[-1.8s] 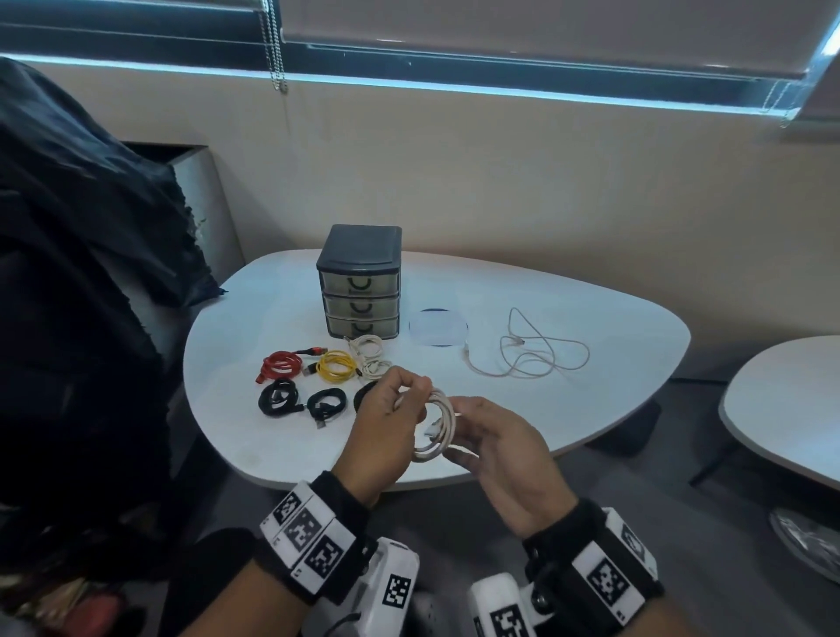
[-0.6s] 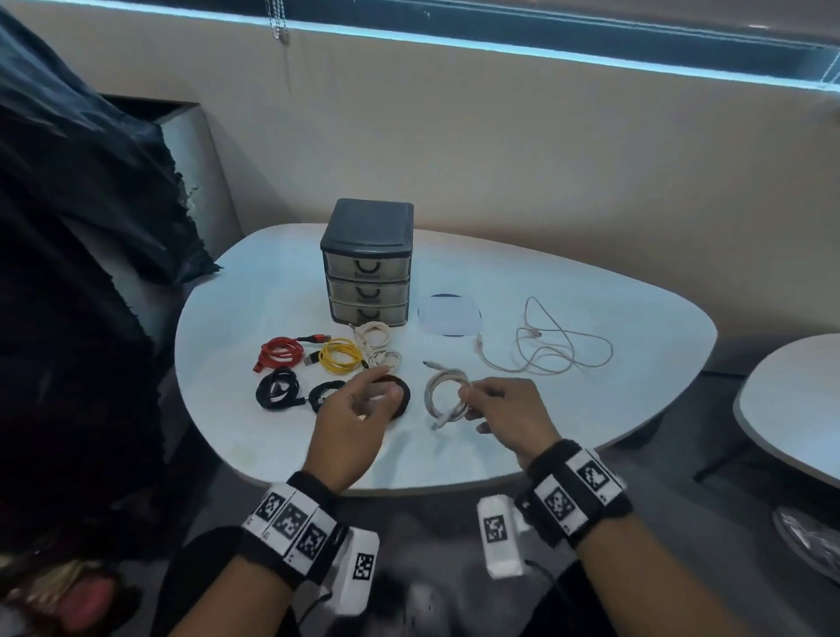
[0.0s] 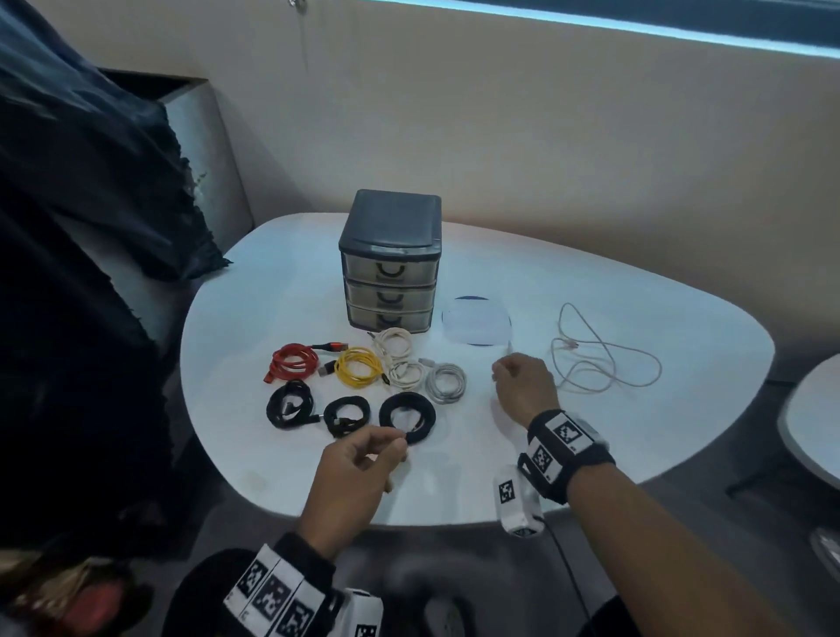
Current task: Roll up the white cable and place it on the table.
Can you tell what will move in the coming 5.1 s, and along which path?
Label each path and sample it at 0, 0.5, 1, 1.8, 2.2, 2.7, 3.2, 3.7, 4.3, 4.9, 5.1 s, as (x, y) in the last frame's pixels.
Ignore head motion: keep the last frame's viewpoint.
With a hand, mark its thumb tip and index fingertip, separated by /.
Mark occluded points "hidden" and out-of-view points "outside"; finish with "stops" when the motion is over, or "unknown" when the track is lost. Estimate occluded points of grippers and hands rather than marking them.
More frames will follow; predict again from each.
thin pinkish-white cable: (591, 357) (599, 377) (583, 447) (508, 619) (495, 480) (502, 541) (442, 482) (468, 453) (474, 489) (480, 563) (461, 551)
left hand: (397, 441)/(405, 439) (479, 458)/(488, 458) (521, 446)/(517, 501) (490, 423)/(507, 468) (502, 448)/(554, 506) (483, 539)/(500, 585) (435, 418)/(480, 462) (459, 432)/(503, 435) (482, 490)/(508, 507) (481, 585)/(496, 633) (434, 503)/(451, 555)
right hand: (498, 366)/(493, 374) (547, 439)/(541, 437) (588, 464)/(597, 471) outside (529, 540)/(508, 546) (578, 529)/(560, 562) outside (495, 546)/(474, 563) (508, 526)/(495, 541) (513, 563)/(499, 568) (476, 572)/(458, 576)

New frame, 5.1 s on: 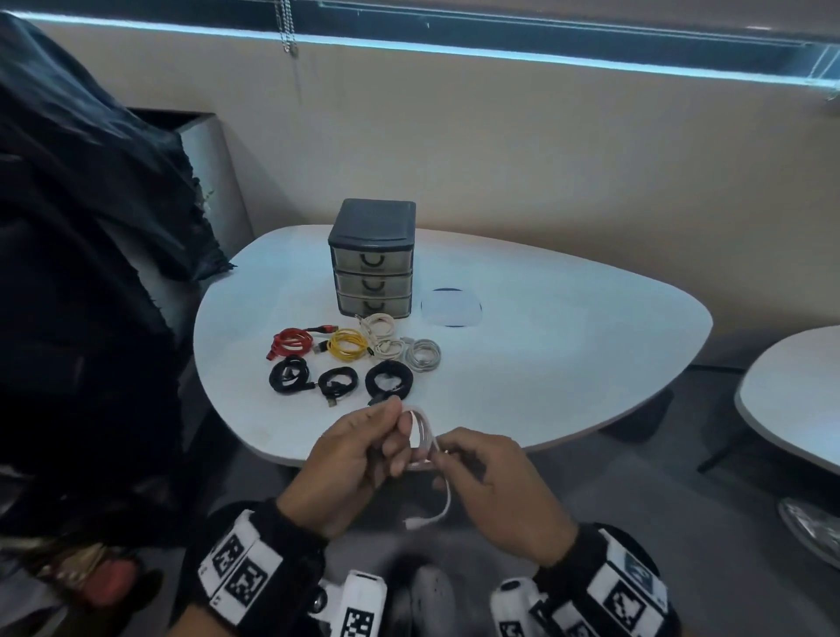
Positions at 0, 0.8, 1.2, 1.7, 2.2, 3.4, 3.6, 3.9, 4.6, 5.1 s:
thin pinkish-white cable: (421, 440) (434, 432) (384, 387) (431, 414) (442, 449) (451, 399) (446, 426) (437, 437) (430, 430) (436, 417)
left hand: (398, 399)/(410, 433) (432, 410)/(434, 446) (356, 354)/(375, 371) (425, 388)/(449, 420) (429, 401)/(444, 429) (407, 412)/(405, 414) (429, 423)/(439, 417) (446, 425)/(430, 389) (428, 393)/(452, 384) (436, 403)/(455, 386)
right hand: (431, 450)/(420, 461) (463, 428)/(434, 379) (453, 444)/(442, 420) (422, 438)/(417, 442) (438, 400)/(456, 416) (476, 381)/(473, 382) (463, 402)/(460, 407) (449, 414)/(449, 414) (461, 401)/(461, 409) (478, 391)/(480, 401)

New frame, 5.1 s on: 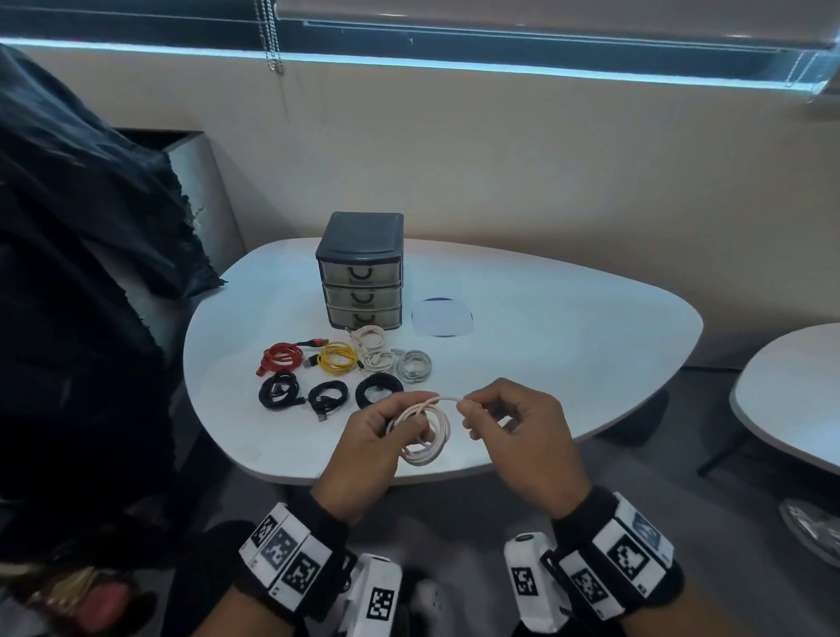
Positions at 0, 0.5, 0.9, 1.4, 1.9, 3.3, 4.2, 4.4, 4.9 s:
thin pinkish-white cable: (421, 432) (429, 433) (432, 436) (438, 424) (432, 414) (433, 423) (445, 425) (438, 428) (418, 401)
left hand: (421, 417)/(439, 400) (421, 389)/(445, 396) (447, 413)/(449, 407) (432, 413)/(452, 385) (423, 400)/(436, 370) (423, 397)/(442, 373) (439, 418)/(430, 402) (434, 417)/(444, 389) (410, 385)/(416, 376)
right hand: (462, 405)/(465, 414) (450, 399)/(450, 413) (453, 389)/(447, 405) (460, 384)/(451, 401) (441, 395)/(439, 405) (439, 407)/(441, 398) (452, 405)/(472, 413) (451, 405)/(475, 415) (434, 396)/(449, 399)

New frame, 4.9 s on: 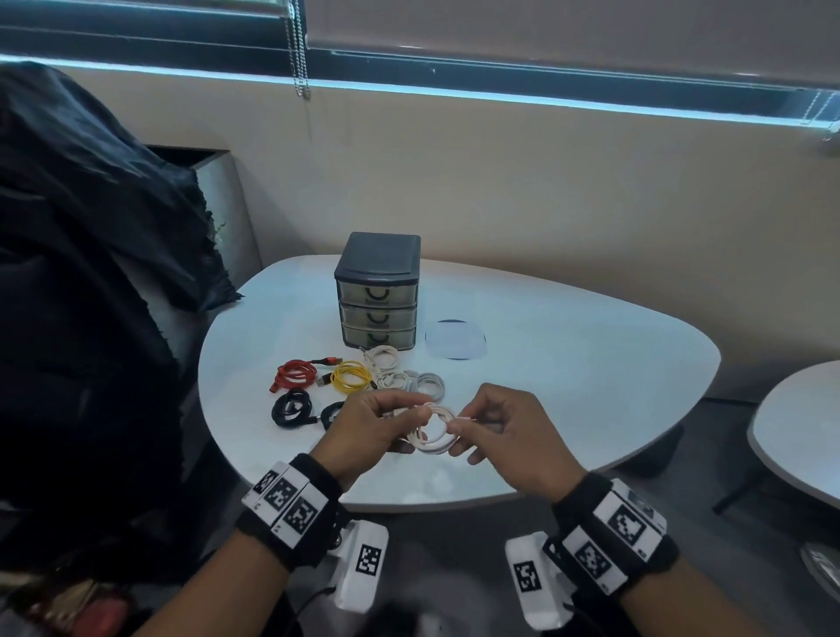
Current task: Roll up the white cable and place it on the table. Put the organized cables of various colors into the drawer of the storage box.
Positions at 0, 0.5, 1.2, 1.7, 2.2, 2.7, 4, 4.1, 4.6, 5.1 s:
thin pinkish-white cable: (434, 428) (438, 304) (405, 281) (452, 282) (433, 251) (457, 249) hidden hidden hidden hidden
grey three-drawer storage box: (378, 290) (378, 290) (379, 272) (397, 278) (401, 280) (436, 270) (485, 302) (485, 301) (484, 308) (484, 308)
small white coiled cable: (394, 381) (394, 381) (394, 381) (394, 381) (394, 381) (394, 381) (394, 381) (394, 381) (394, 381) (377, 375)
left hand: (427, 411)/(432, 402) (381, 309)/(382, 302) (377, 318)/(378, 284) (405, 295)/(402, 301) (384, 255)/(351, 258) (418, 258)/(409, 263) (474, 348)/(463, 303) (472, 340)/(463, 303) (365, 312)/(369, 313) (364, 324)/(368, 320)
right hand: (452, 424)/(466, 427) (455, 293)/(464, 299) (420, 270)/(430, 279) (472, 272)/(476, 283) (449, 252)/(451, 257) (472, 246)/(476, 253) (463, 327)/(467, 349) (465, 324)/(460, 331) (430, 404)/(421, 381) (388, 381)/(388, 374)

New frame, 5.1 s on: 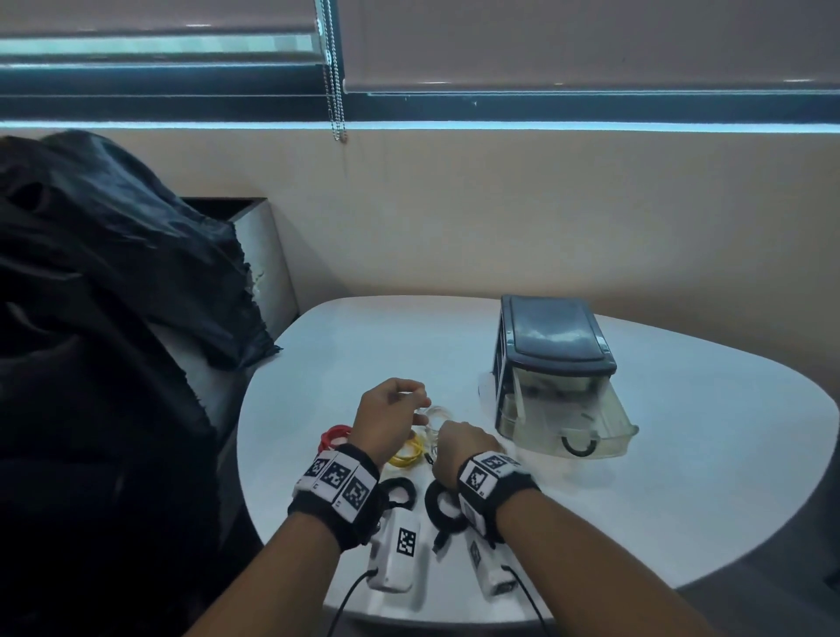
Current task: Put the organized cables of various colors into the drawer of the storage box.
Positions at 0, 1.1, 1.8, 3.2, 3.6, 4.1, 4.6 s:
grey three-drawer storage box: (554, 370) (554, 370) (554, 370) (558, 365) (545, 356) stops
small white coiled cable: (432, 447) (571, 394) (576, 396) hidden hidden hidden hidden
left hand: (420, 395)/(424, 390) (486, 376)/(494, 382) (467, 412)/(460, 422) (532, 361)/(543, 355) (561, 376)/(550, 355) (544, 366)/(542, 352) (547, 371)/(545, 347)
right hand: (446, 455)/(444, 446) (588, 383)/(600, 385) (584, 406)/(597, 422) (550, 423)/(549, 394) (581, 395)/(588, 372) (578, 409)/(587, 392) (561, 407)/(569, 390)

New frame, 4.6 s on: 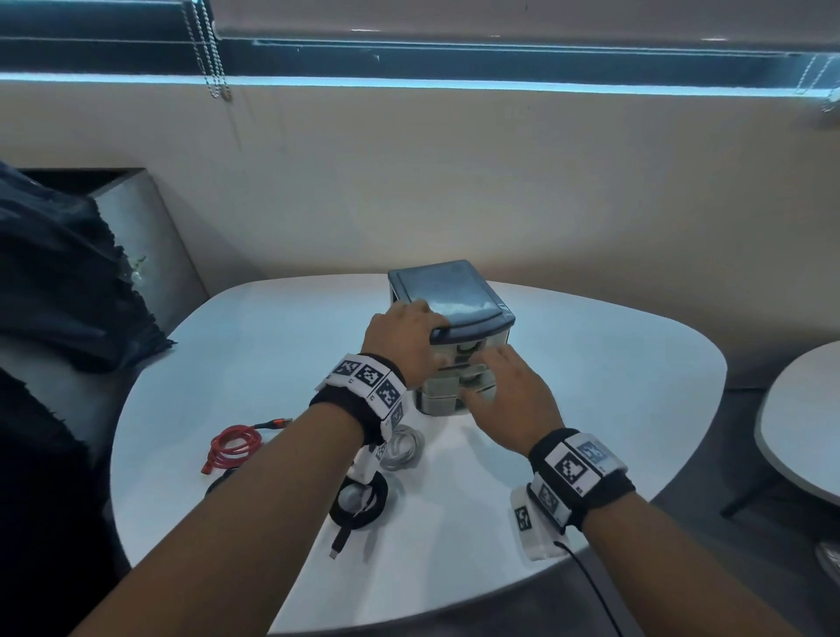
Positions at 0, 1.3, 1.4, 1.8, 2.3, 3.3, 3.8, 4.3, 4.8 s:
large black coiled cable: (358, 500) (358, 500) (350, 506) (395, 458) (446, 388) hidden hidden hidden hidden
small black coiled cable: hidden hidden (284, 503) (284, 503) (284, 503) (284, 503) (288, 500) (390, 416) (460, 380)
left hand: (448, 352)/(447, 325) (340, 330)/(350, 320) (320, 346)/(331, 339) (369, 384)/(379, 380) (436, 403)/(426, 383) (437, 397)/(423, 384) (285, 379)/(292, 382) (349, 393)/(352, 392) (339, 416)/(333, 419)
right hand: (461, 388)/(470, 369) (395, 500)/(381, 473) (376, 524)/(362, 492) (413, 470)/(412, 461) (460, 395)/(456, 384) (438, 395)/(440, 391) (295, 533)/(291, 493) (405, 426)/(410, 422) (465, 390)/(477, 382)

